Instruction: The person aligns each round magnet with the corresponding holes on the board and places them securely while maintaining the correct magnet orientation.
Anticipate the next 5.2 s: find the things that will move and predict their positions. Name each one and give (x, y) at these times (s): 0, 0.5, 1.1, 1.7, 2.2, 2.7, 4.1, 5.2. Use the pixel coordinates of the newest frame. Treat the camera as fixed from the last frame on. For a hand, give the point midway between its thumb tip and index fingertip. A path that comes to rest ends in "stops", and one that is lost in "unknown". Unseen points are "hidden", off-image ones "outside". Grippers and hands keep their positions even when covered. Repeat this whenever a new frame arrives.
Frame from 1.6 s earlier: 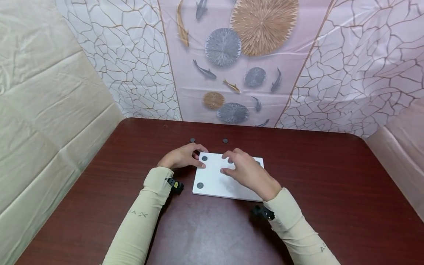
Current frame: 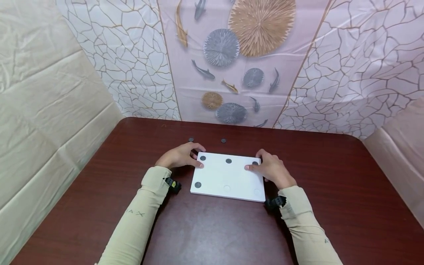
small round dark gray magnet: (191, 139) (191, 139) (191, 139) (192, 140) (192, 140) hidden (196, 137) (209, 143)
left hand: (208, 158) (204, 150) (197, 139) (197, 140) (198, 139) (195, 142) (203, 138) (214, 145)

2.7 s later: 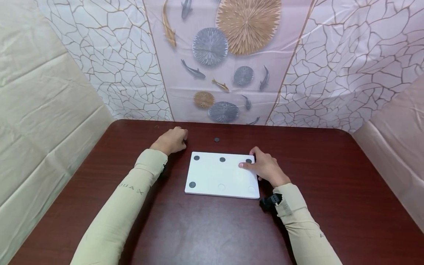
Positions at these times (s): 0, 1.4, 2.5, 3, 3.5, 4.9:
small round dark gray magnet: hidden (189, 137) (201, 142) (209, 152) (213, 160) (221, 184)
left hand: (188, 142) (195, 138) (206, 145) (214, 154) (219, 162) (225, 181)

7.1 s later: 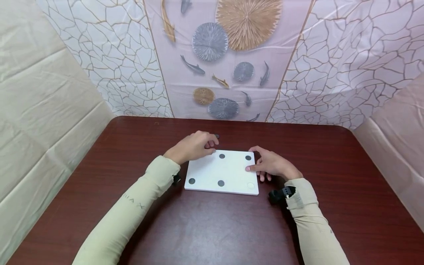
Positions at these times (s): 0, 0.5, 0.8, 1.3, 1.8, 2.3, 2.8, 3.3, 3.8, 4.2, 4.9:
small round dark gray magnet: (217, 136) (217, 136) (217, 136) (217, 136) (217, 136) (217, 135) (216, 135) (220, 135) (224, 138) (229, 144) (239, 161)
left hand: (221, 148) (220, 135) (221, 136) (222, 137) (222, 138) (220, 140) (222, 137) (227, 134) (232, 137) (236, 143) (246, 158)

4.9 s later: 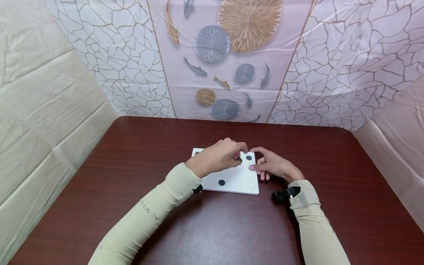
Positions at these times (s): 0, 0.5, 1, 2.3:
small round dark gray magnet: (239, 160) (244, 173) (247, 180) (252, 186)
left hand: (246, 158) (250, 171) (253, 178) (256, 182)

